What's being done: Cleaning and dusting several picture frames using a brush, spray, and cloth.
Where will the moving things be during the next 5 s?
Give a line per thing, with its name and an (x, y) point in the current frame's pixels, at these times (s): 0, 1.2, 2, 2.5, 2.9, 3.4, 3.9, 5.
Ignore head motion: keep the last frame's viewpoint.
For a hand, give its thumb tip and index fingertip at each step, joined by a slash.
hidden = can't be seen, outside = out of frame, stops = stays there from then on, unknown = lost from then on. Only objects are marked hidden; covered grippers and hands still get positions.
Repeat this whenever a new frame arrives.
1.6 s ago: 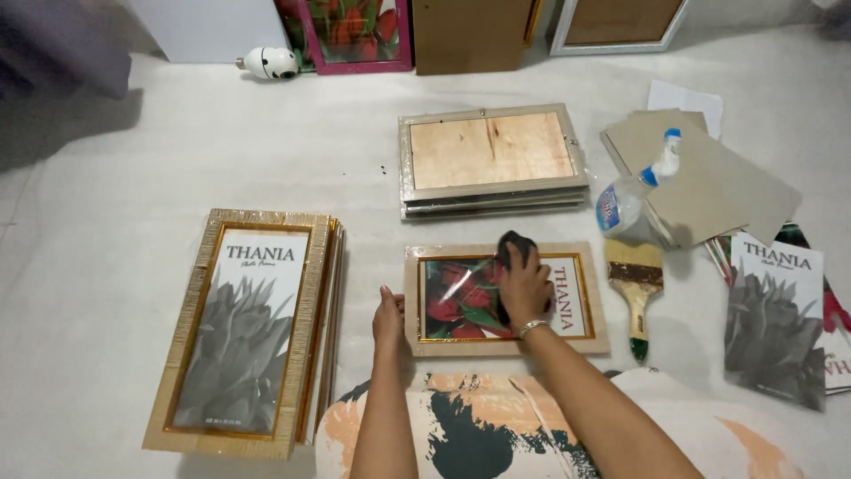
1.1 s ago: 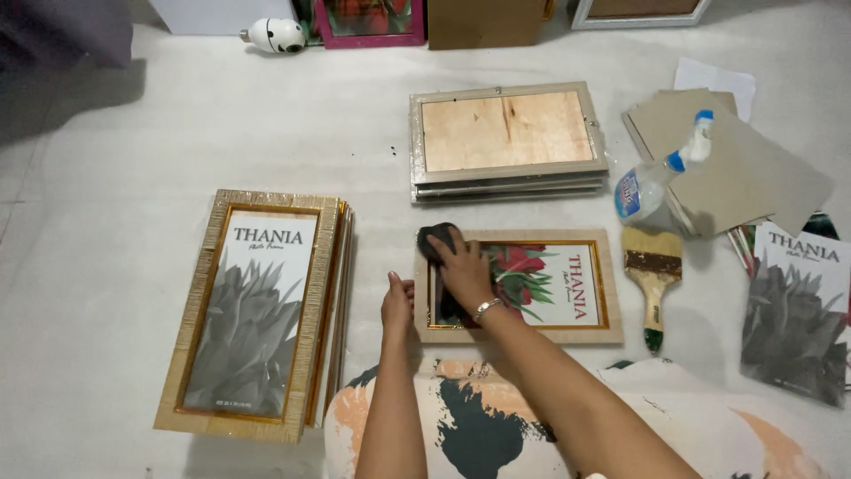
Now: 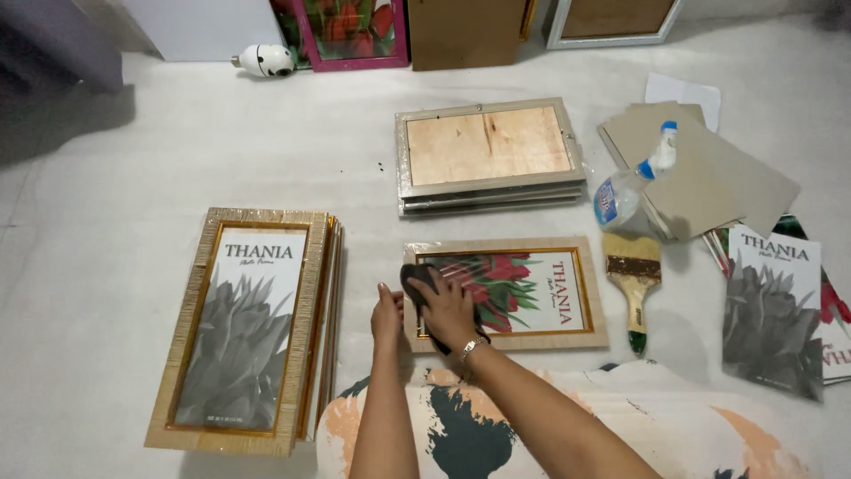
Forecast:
black cleaning cloth: (423, 286) (420, 305) (513, 295) (419, 318) (560, 306) (462, 318) (456, 322) (419, 285)
right hand: (427, 307)/(411, 279) (425, 327)/(411, 301) (509, 313)/(513, 289) (436, 336)/(418, 313) (576, 317)/(558, 297) (474, 337)/(459, 314) (475, 343)/(450, 321) (425, 307)/(409, 275)

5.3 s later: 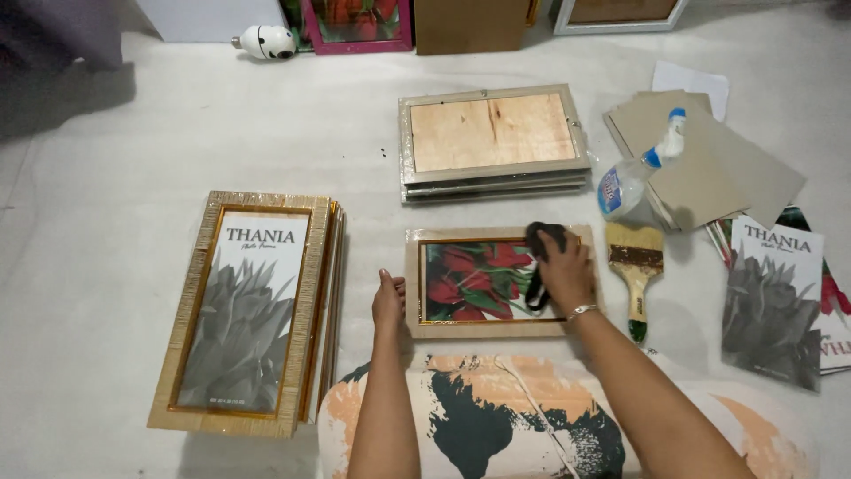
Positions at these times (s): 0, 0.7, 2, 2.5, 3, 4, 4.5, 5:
black cleaning cloth: (544, 245) (426, 242) (430, 282) (567, 264) (493, 273) (576, 274) (436, 296) (514, 301)
left hand: (384, 270)/(404, 280) (386, 269)/(406, 280) (392, 271)/(407, 280) (402, 273)/(408, 283) (405, 273)/(405, 282) (396, 273)/(404, 285) stops
right hand: (541, 262)/(542, 234) (421, 263)/(418, 236) (434, 305)/(421, 275) (570, 281)/(568, 257) (482, 292)/(491, 265) (575, 290)/(579, 269) (436, 320)/(432, 290) (533, 314)/(515, 301)

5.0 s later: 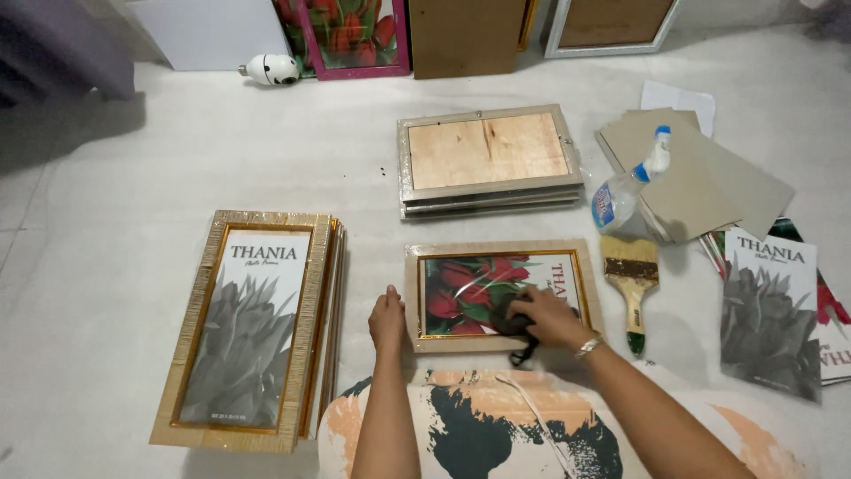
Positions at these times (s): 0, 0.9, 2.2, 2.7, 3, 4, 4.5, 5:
black cleaning cloth: (512, 314) (417, 323) (459, 276) (567, 256) (453, 277) (574, 254) (454, 256) (491, 259)
right hand: (531, 327)/(513, 313) (431, 351)/(409, 328) (464, 293)/(452, 262) (556, 270)/(564, 246) (448, 299)/(443, 268) (567, 265)/(579, 244) (449, 278)/(449, 247) (495, 275)/(488, 244)

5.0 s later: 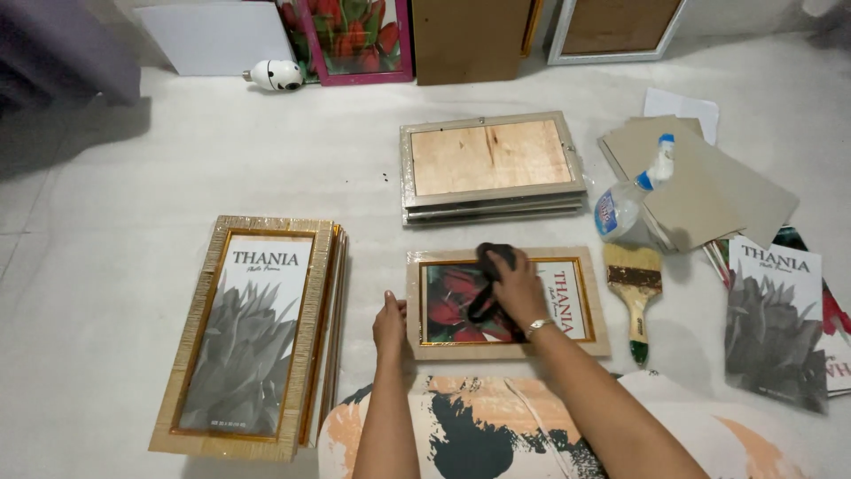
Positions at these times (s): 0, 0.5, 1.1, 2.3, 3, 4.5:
black cleaning cloth: (495, 266) (574, 265) (418, 302) (419, 314) (557, 294) (447, 325)
right hand: (499, 283)/(492, 251) (564, 275)/(580, 255) (427, 324)/(414, 300) (427, 338)/(414, 309) (549, 310)/(557, 288) (456, 344)/(443, 315)

